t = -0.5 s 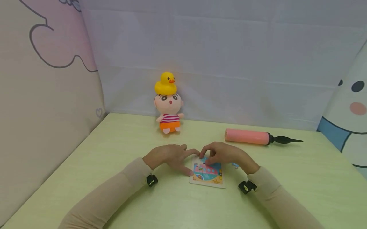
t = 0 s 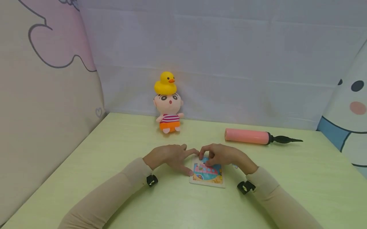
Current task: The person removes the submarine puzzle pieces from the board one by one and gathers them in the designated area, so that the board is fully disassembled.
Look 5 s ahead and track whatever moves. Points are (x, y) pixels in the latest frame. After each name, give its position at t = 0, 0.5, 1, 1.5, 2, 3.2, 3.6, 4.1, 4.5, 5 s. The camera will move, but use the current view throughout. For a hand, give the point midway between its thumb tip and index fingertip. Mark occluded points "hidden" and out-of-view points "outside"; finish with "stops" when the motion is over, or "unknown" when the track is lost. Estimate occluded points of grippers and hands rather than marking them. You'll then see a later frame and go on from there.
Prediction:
blue edge puzzle piece with dark spot: (205, 160) (206, 159) (206, 159) (206, 160) (207, 161) (246, 160) (250, 164) (253, 166) stops
left hand: (195, 164) (195, 165) (195, 166) (194, 167) (190, 174) (193, 170) (196, 166) stops
right hand: (202, 163) (203, 162) (203, 164) (203, 163) (203, 163) (239, 155) (244, 159) (246, 162) stops

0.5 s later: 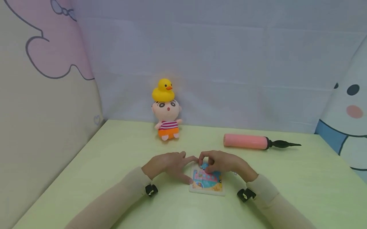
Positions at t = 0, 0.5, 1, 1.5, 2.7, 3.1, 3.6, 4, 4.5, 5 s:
blue edge puzzle piece with dark spot: (205, 167) (205, 167) (205, 167) (206, 167) (244, 165) (249, 170) (252, 172) stops
left hand: (194, 172) (194, 173) (193, 173) (190, 181) (192, 177) (196, 172) stops
right hand: (202, 169) (202, 170) (202, 169) (202, 169) (238, 161) (243, 164) stops

